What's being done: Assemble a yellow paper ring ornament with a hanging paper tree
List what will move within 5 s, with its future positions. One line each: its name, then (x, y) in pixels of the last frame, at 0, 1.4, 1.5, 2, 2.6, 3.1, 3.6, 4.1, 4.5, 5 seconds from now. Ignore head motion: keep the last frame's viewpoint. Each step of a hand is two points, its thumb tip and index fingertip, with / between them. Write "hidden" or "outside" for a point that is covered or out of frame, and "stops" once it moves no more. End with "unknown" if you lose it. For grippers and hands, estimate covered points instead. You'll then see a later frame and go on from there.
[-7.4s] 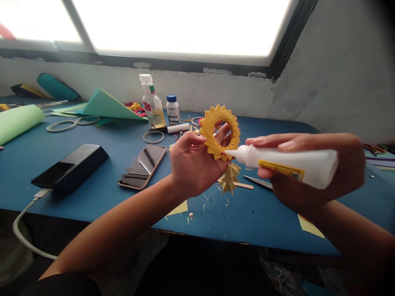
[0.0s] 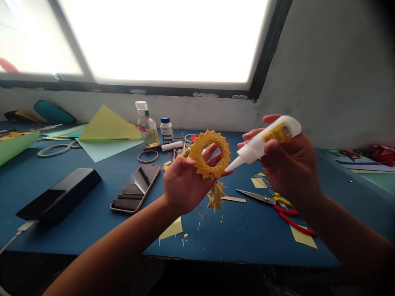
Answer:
yellow paper ring ornament with hanging tree: (210, 156) (226, 168) (226, 169) (225, 169) (226, 168) (223, 170) (226, 172) (230, 174) (223, 169) (222, 168)
white glue bottle with yellow label: (275, 137) (253, 145) (250, 147) (239, 150) (238, 150) (237, 152) (240, 153) (242, 154) (237, 147) (250, 134)
white pointed nozzle cap: (242, 157) (233, 158) (232, 157) hidden hidden hidden hidden hidden hidden (230, 162)
left hand: (196, 159)/(216, 141) (220, 151)/(233, 152) (220, 152)/(233, 154) (236, 169)/(231, 166) (233, 164)/(235, 164) (233, 167)/(232, 166) (235, 170)/(231, 173) (237, 171)/(240, 166) (233, 166)/(232, 165) (235, 167)/(232, 166)
right hand: (266, 143)/(266, 124) (236, 166)/(252, 139) (233, 169)/(247, 137) (227, 169)/(230, 144) (247, 145)/(235, 122) (235, 158)/(227, 139) (228, 168)/(229, 144) (245, 158)/(229, 128) (237, 157)/(229, 135) (253, 138)/(240, 122)

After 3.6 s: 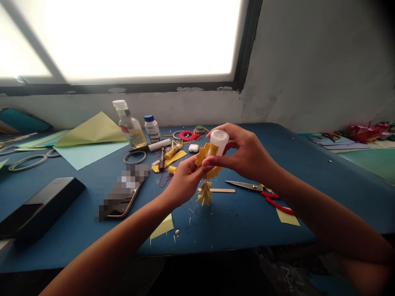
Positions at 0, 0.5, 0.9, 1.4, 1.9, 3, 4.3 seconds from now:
yellow paper ring ornament with hanging tree: (207, 166) (211, 168) (204, 163) (202, 162) (203, 159) (204, 157) (216, 155)
white glue bottle with yellow label: (217, 146) (217, 146) (213, 140) (223, 125) (223, 124) (236, 131) (252, 155)
white pointed nozzle cap: hidden hidden hidden (211, 156) (210, 156) (173, 201) (173, 201)
left hand: (215, 163)/(213, 166) (216, 164)/(221, 158) (212, 159)/(213, 158) (214, 160)/(214, 159) (213, 160)/(212, 158) (198, 147)/(194, 143) (214, 158)/(223, 159)
right hand: (205, 162)/(207, 137) (220, 151)/(203, 122) (211, 150)/(205, 128) (225, 129)/(214, 115) (227, 121)/(212, 124) (240, 138)/(232, 124) (249, 165)/(250, 147)

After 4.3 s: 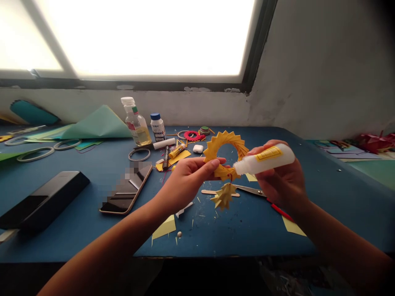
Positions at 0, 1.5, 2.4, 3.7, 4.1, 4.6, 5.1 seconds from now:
yellow paper ring ornament with hanging tree: (226, 157) (233, 150) (230, 150) (228, 154) (229, 156) (226, 164) (226, 163)
white glue bottle with yellow label: (265, 159) (246, 202) (246, 203) (270, 153) (274, 159) (267, 162) (265, 162)
left hand: (224, 160)/(233, 162) (222, 170)/(229, 168) (220, 166)/(227, 161) (227, 162)/(230, 162) (227, 164)/(232, 167) (225, 168)/(221, 171) (226, 168)/(224, 169)
right hand: (261, 170)/(264, 151) (247, 204)/(252, 217) (250, 201)/(251, 214) (278, 153)/(264, 149) (289, 152)/(272, 149) (281, 151)/(262, 151) (276, 154)/(260, 143)

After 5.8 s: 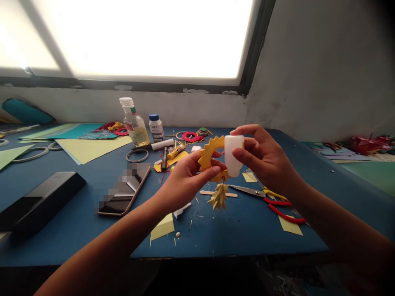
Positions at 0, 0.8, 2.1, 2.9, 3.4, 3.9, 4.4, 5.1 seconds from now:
yellow paper ring ornament with hanging tree: (217, 162) (214, 162) (212, 158) (209, 155) (209, 154) (209, 155) (208, 156) (214, 166)
white glue bottle with yellow label: (234, 154) (219, 156) (211, 147) (210, 146) (210, 144) (209, 145) (208, 146) (214, 154)
wooden popsicle stick: (225, 194) (225, 194) (242, 168) (241, 167) (240, 167) (239, 168) (238, 168) (241, 127)
left hand: (225, 170)/(225, 159) (219, 166)/(218, 153) (207, 148)/(212, 148) (209, 148)/(210, 146) (211, 148)/(210, 145) (210, 148)/(209, 145) (209, 147)/(208, 148) (212, 152)/(213, 159)
right hand: (234, 152)/(230, 138) (231, 146)/(223, 137) (253, 178)/(249, 174) (254, 179)/(246, 172) (253, 178)/(245, 172) unknown

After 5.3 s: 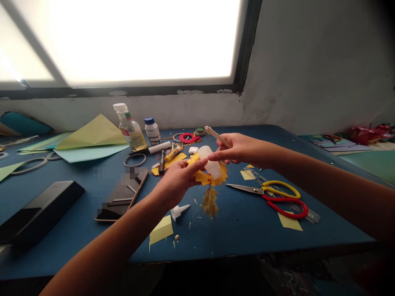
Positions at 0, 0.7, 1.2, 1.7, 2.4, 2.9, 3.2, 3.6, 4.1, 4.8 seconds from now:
yellow paper ring ornament with hanging tree: (208, 172) (219, 174) (221, 179) stops
white glue bottle with yellow label: (209, 161) (247, 139) (228, 163) (226, 162) (223, 161) (228, 155) (232, 151) (230, 151) (230, 152) (233, 149)
white pointed nozzle cap: (178, 212) (178, 212) (178, 212) (202, 171) (220, 173) (220, 164) (226, 160) (220, 161) (221, 162) (225, 158)
wooden popsicle stick: (217, 136) (251, 131) (237, 158) (238, 155) (239, 151) (246, 150) (252, 146) (251, 147) (251, 148) (255, 145)
left hand: (209, 158)/(210, 166) (216, 160)/(221, 171) (205, 198)/(191, 196) (209, 180)/(204, 176) (223, 170)/(222, 173) (227, 166)/(216, 164) (230, 161)/(222, 156) (232, 163)/(220, 156) (231, 162)/(218, 153) (226, 156)/(222, 150)
right hand: (206, 162)/(218, 152) (244, 132)/(244, 137) (227, 156)/(229, 160) unknown

